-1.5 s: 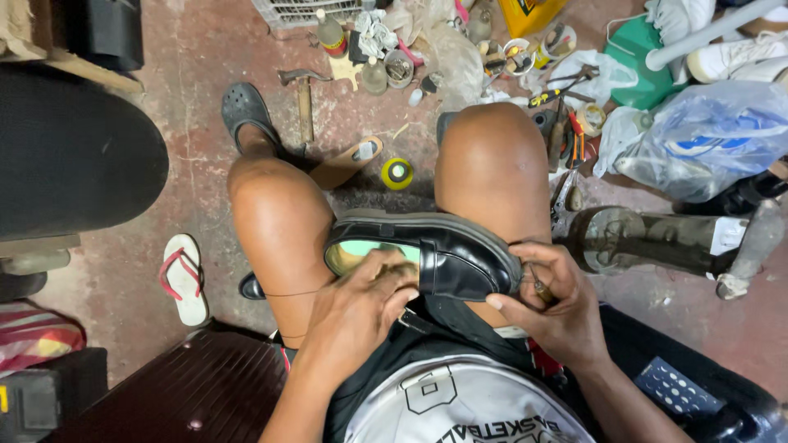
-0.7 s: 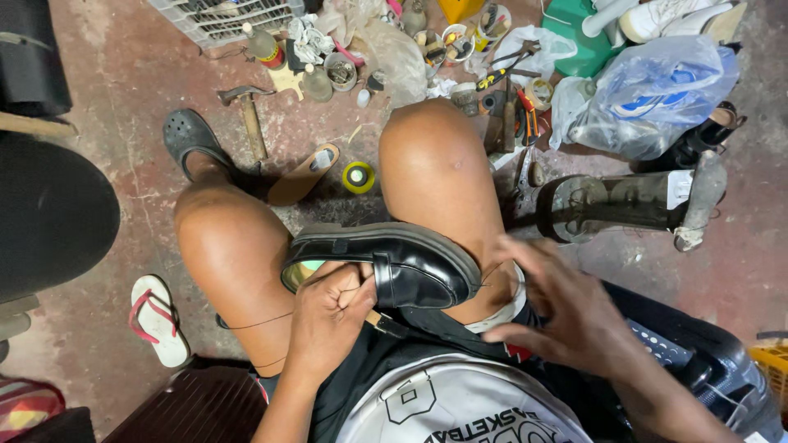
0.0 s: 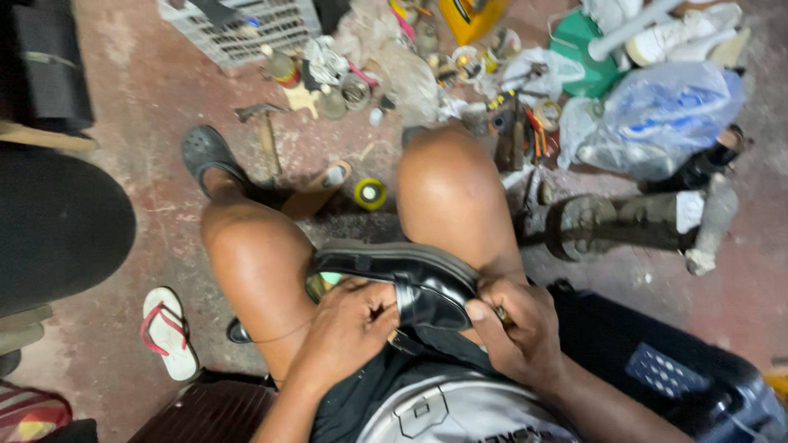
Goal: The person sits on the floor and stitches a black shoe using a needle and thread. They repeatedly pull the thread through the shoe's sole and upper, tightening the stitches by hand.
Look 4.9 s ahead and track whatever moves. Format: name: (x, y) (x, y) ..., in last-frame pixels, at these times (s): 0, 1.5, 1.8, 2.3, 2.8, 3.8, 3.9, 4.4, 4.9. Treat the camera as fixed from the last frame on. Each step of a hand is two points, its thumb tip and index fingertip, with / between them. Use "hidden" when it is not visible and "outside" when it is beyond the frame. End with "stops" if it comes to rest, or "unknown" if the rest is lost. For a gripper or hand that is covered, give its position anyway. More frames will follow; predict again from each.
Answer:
black leather loafer: (396, 281) (384, 286) (380, 281) (381, 267) (368, 261) (384, 256) (380, 257) hidden hidden
stitching awl: (502, 315) (526, 331) (518, 337) (501, 284) (473, 286) (514, 272) (521, 278) hidden hidden
black stitching thread: (278, 337) (513, 286) (288, 345) (288, 345) (288, 345) (316, 361) (326, 352) hidden hidden
left hand: (395, 310)/(381, 312) (420, 321)/(414, 299) (428, 317)/(422, 302) (455, 302)/(444, 290) (436, 294)/(430, 283) (284, 341)/(292, 339) (305, 317)/(319, 316) unknown
right hand: (472, 299)/(485, 311) (538, 342)/(518, 319) (526, 341)/(499, 317) (520, 316)/(498, 289) (473, 289)/(483, 282) (500, 280)/(497, 274) (499, 283)/(495, 273) (485, 287)/(487, 273) (505, 287)/(509, 267)

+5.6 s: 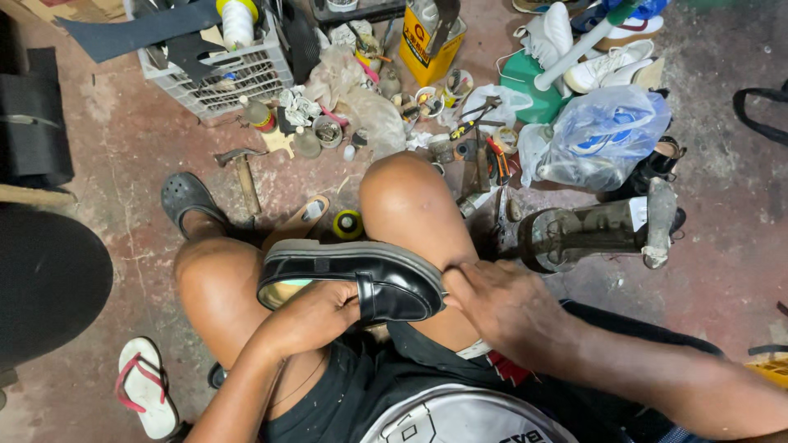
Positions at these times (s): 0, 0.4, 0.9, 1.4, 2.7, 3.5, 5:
black leather loafer: (355, 279) (350, 278) (356, 276) (352, 277) (382, 279) (378, 287) (380, 289)
stitching awl: hidden (468, 284) (457, 289) (462, 283) hidden hidden (481, 332)
black stitching thread: (295, 388) (238, 362) (256, 356) (254, 343) (317, 326) (320, 329) hidden
left hand: (367, 310)/(382, 302) (354, 304)/(354, 301) (359, 294)/(350, 299) (359, 297)/(356, 297) (456, 323)/(457, 315) (488, 385)/(450, 271) (357, 332)/(337, 294)
right hand: (451, 308)/(458, 290) (447, 298)/(492, 281) (447, 301)/(466, 278) (453, 305)/(478, 281) (484, 370)/(476, 330) (480, 312)/(484, 309) (447, 353)/(453, 291)

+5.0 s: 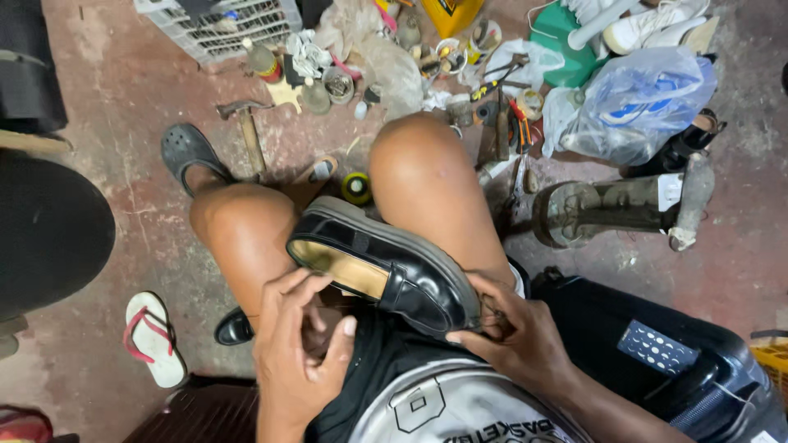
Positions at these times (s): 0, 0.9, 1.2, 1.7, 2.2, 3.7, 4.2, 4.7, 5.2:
black leather loafer: (387, 265) (377, 242) (382, 240) (384, 239) (388, 255) (364, 229) (411, 246) (409, 244) (395, 244)
stitching awl: (492, 317) (496, 258) (501, 260) (502, 260) hidden hidden hidden (615, 265) (530, 302)
black stitching thread: hidden (236, 307) (242, 303) (247, 302) (272, 294) (242, 284) (551, 266) (532, 254) (520, 241)
left hand: (360, 315)/(340, 273) (331, 284)/(333, 264) (348, 270)/(343, 258) (348, 267)/(340, 267) (382, 273)/(352, 279) (362, 257)/(330, 266) (444, 285)/(444, 274) (449, 288)/(442, 267) (451, 286)/(443, 267)
right hand: (455, 336)/(466, 271) (455, 294)/(452, 227) (460, 296)/(459, 228) (463, 295)/(454, 228) (506, 359)/(503, 261) (436, 272)/(452, 278) (521, 268)/(519, 284) (593, 254)/(554, 234) (538, 304)/(514, 279)

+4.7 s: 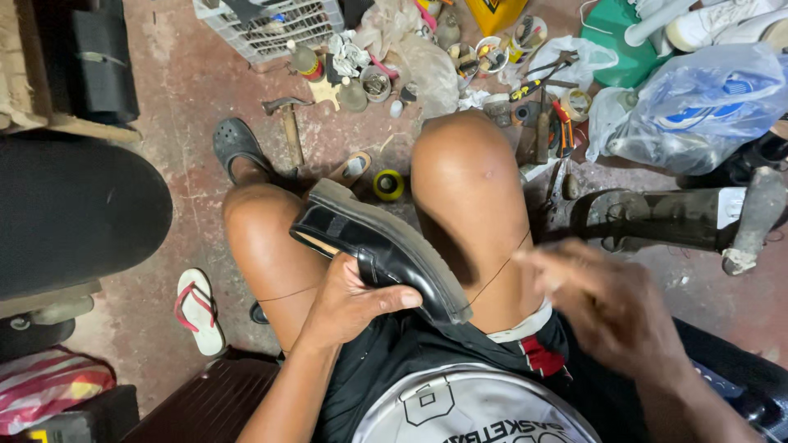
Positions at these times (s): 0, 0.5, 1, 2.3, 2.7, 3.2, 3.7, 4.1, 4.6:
black leather loafer: (382, 252) (369, 251) (365, 238) (368, 246) (366, 251) (366, 243) (359, 243) (362, 246) (372, 247)
stitching awl: (579, 290) (492, 318) (468, 276) (495, 249) (498, 265) (487, 260) (481, 263) (476, 266) (469, 269)
black stitching thread: (499, 271) (489, 258) (489, 258) (241, 316) (293, 331) (328, 262) (242, 313) (295, 347) (248, 308)
left hand: (415, 297)/(413, 276) (418, 295)/(412, 276) (423, 275)/(415, 266) (329, 317)/(308, 294) (261, 311)/(276, 324) (296, 268)/(311, 267) (376, 269)/(389, 268) (375, 277)/(389, 276) (378, 270)/(386, 277)
right hand: (557, 277)/(522, 253) (502, 321)/(477, 294) (496, 318)/(467, 271) (469, 262)/(469, 244) (484, 271)/(469, 256) (477, 265)/(475, 252) (455, 280)/(451, 266) (465, 291)/(450, 272) (463, 283)/(490, 262)

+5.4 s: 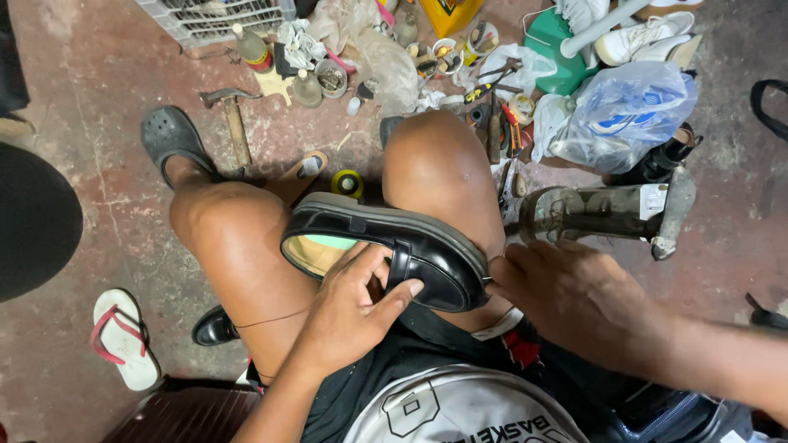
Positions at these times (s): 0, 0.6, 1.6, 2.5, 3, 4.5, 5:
black leather loafer: (387, 252) (385, 254) (385, 267) (362, 272) (369, 267) (400, 271) (400, 269)
stitching awl: (490, 281) (531, 262) (493, 340) (491, 339) (490, 338) (526, 297) (520, 295)
black stitching thread: (271, 320) (495, 279) (305, 300) (285, 303) (294, 301) (261, 334) (330, 346)
left hand: (416, 285)/(392, 268) (409, 288)/(376, 278) (451, 333)/(455, 284) (482, 394)/(454, 271) (484, 379)/(453, 260) (308, 367)/(289, 407) (288, 320)/(287, 306)
right hand: (517, 289)/(507, 272) (526, 282)/(540, 252) (494, 350)/(505, 335) (699, 153)/(686, 150) (525, 345)/(521, 306) (477, 331)/(477, 255) (476, 327)/(475, 255)

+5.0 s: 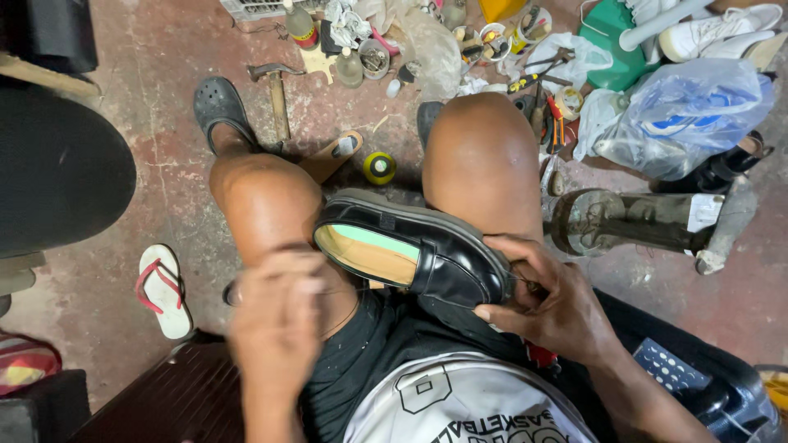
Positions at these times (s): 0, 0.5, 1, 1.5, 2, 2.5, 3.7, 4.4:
black leather loafer: (414, 250) (421, 245) (423, 260) (421, 257) (410, 259) (393, 227) (423, 238) (403, 228)
stitching awl: (532, 288) (534, 283) (527, 300) (520, 316) hidden hidden (584, 329) (514, 276)
black stitching thread: (339, 314) (290, 293) (311, 284) (301, 286) (573, 296) hidden (545, 260) (545, 260)
left hand: (301, 284)/(302, 271) (406, 271)/(393, 272) (420, 274)/(391, 278) (407, 289)/(408, 280) (403, 286)/(399, 270) (401, 262)/(372, 264) (466, 278)/(463, 266) (469, 266)/(462, 260)
right hand: (483, 314)/(490, 243) (489, 313)/(493, 238) (504, 364)/(530, 261) (484, 344)/(519, 310) (555, 309)/(544, 330) (445, 271)/(467, 286) (565, 313)/(544, 289) (541, 318)/(519, 272)

